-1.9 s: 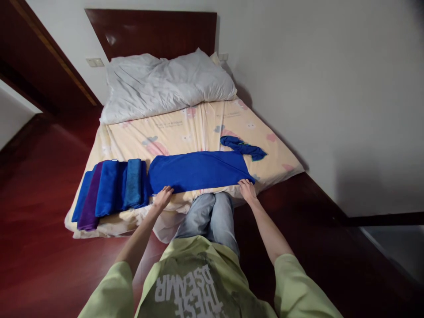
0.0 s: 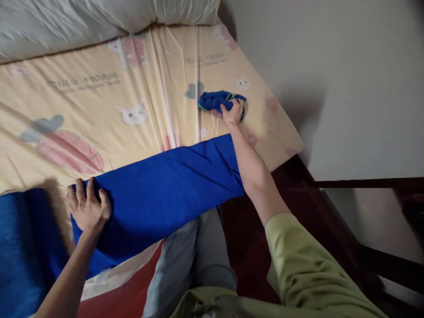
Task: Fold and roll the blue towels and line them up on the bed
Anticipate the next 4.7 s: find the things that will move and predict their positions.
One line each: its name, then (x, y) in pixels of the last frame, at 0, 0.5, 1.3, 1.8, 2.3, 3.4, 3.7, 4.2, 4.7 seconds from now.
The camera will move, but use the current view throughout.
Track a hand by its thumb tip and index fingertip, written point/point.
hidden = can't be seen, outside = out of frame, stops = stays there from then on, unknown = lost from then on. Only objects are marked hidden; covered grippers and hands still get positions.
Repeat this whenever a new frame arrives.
plain blue towel: (162, 193) (162, 197) (165, 177) (161, 186) (169, 196) (169, 196) (169, 196) (169, 196) (171, 190)
left hand: (106, 190)/(92, 177) (85, 181)/(84, 175) (93, 174)/(80, 163) (113, 245)/(91, 234) (128, 287)/(125, 273) (90, 281)/(93, 285) (93, 290)/(94, 293) (148, 161)/(153, 156) (159, 153)/(158, 150)
right hand: (219, 105)/(224, 100) (226, 137)/(229, 137) (220, 139)/(223, 129) (243, 170)/(245, 157) (197, 233)/(197, 226) (187, 218)/(186, 223) (180, 225)/(179, 226) (183, 220)/(184, 221) (183, 217)/(182, 220)

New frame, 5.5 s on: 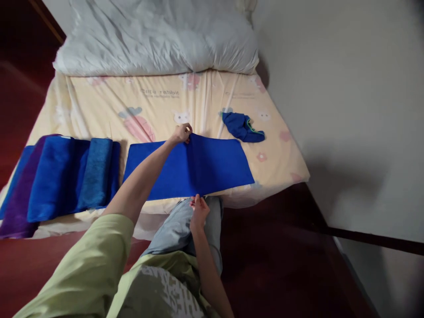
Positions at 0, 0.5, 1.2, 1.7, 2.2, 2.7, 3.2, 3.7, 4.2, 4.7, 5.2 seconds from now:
plain blue towel: (192, 165) (197, 171) (203, 120) (195, 186) (176, 148) (175, 157) (175, 165) stops
left hand: (191, 132)/(194, 131) (166, 94)/(161, 95) outside (55, 154)/(67, 148) (82, 98)/(86, 93) (134, 185)/(135, 181) (140, 195)/(140, 194) (141, 195)/(140, 190) (167, 178)/(166, 164) (168, 163)/(165, 152) (169, 142)/(162, 136)
right hand: (198, 193)/(194, 199) (260, 188)/(254, 195) (369, 85)/(352, 79) (314, 181)/(328, 184) (243, 110)/(250, 111) (206, 185)/(212, 181) (203, 189)/(206, 190) (205, 190)/(207, 187) (180, 177)/(183, 164) (186, 161)/(192, 153) (192, 145)/(198, 136)

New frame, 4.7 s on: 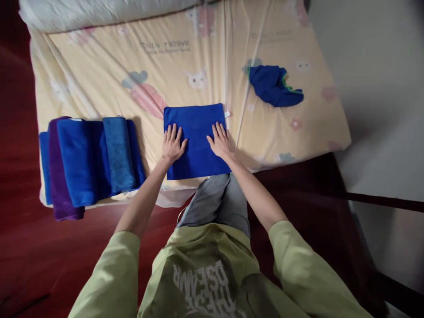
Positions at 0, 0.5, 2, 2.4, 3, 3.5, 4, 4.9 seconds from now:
left hand: (188, 140)/(182, 128) (184, 115)/(174, 108) (185, 170)/(184, 154) (178, 183)/(181, 169) (171, 177)/(177, 170) (168, 169)/(174, 166) (170, 170)/(172, 168) (167, 163)/(167, 164)
right hand: (207, 137)/(212, 126) (211, 116)/(216, 104) (218, 158)/(218, 144) (229, 176)/(225, 164) (233, 170)/(226, 160) (230, 164)/(226, 161) (233, 163)/(227, 161) (231, 156)/(230, 158)

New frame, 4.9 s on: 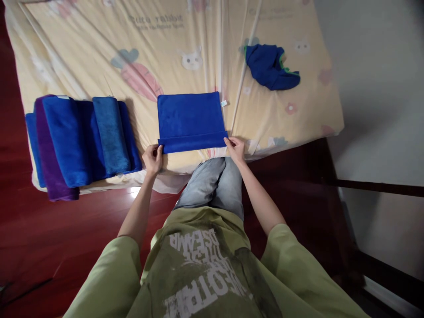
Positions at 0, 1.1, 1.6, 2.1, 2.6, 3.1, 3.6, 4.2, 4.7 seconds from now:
left hand: (160, 146)/(160, 148) (161, 147)/(159, 147) (161, 148)/(161, 148) (165, 152)/(168, 146) (172, 156)/(169, 144) (163, 152)/(167, 143) (158, 147)/(159, 147) (159, 147)/(155, 142) (159, 148)/(158, 144)
right hand: (225, 138)/(225, 141) (224, 140)/(227, 142) (225, 140)/(226, 142) (222, 144)/(217, 138) (220, 150)/(218, 137) (226, 145)/(219, 137) (226, 138)/(228, 145) (223, 137)/(224, 140) (223, 136)/(225, 139)

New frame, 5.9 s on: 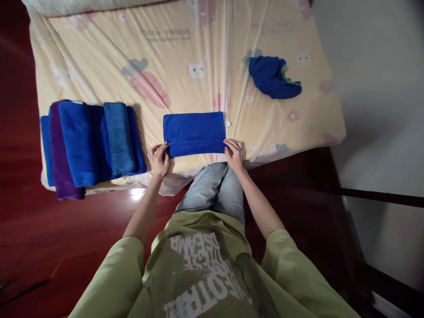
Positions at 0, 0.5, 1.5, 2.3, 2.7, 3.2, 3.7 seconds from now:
left hand: (167, 153)/(170, 146) (170, 157)/(171, 146) (163, 150)/(159, 146) (164, 151)/(161, 148) (165, 152)/(161, 148) (164, 153)/(165, 150) (164, 152)/(169, 149)
right hand: (226, 147)/(221, 142) (226, 149)/(222, 141) (227, 142)/(227, 147) (225, 143)/(226, 146) (224, 143)/(226, 145) (225, 143)/(229, 146) (225, 144)/(221, 143)

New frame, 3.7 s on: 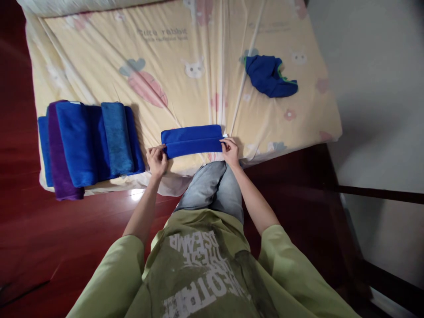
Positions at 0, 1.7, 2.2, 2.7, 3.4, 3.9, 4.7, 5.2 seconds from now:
plain blue towel: (192, 140) (193, 143) (192, 143) (194, 144) (144, 148) (102, 152) (97, 147) (97, 147)
right hand: (223, 142)/(219, 141) (225, 138)/(224, 140) (221, 138)/(222, 139) (217, 150)/(214, 141) (157, 114)/(152, 113) (90, 116)/(88, 120) (210, 170)/(200, 164) (225, 161)/(220, 154)

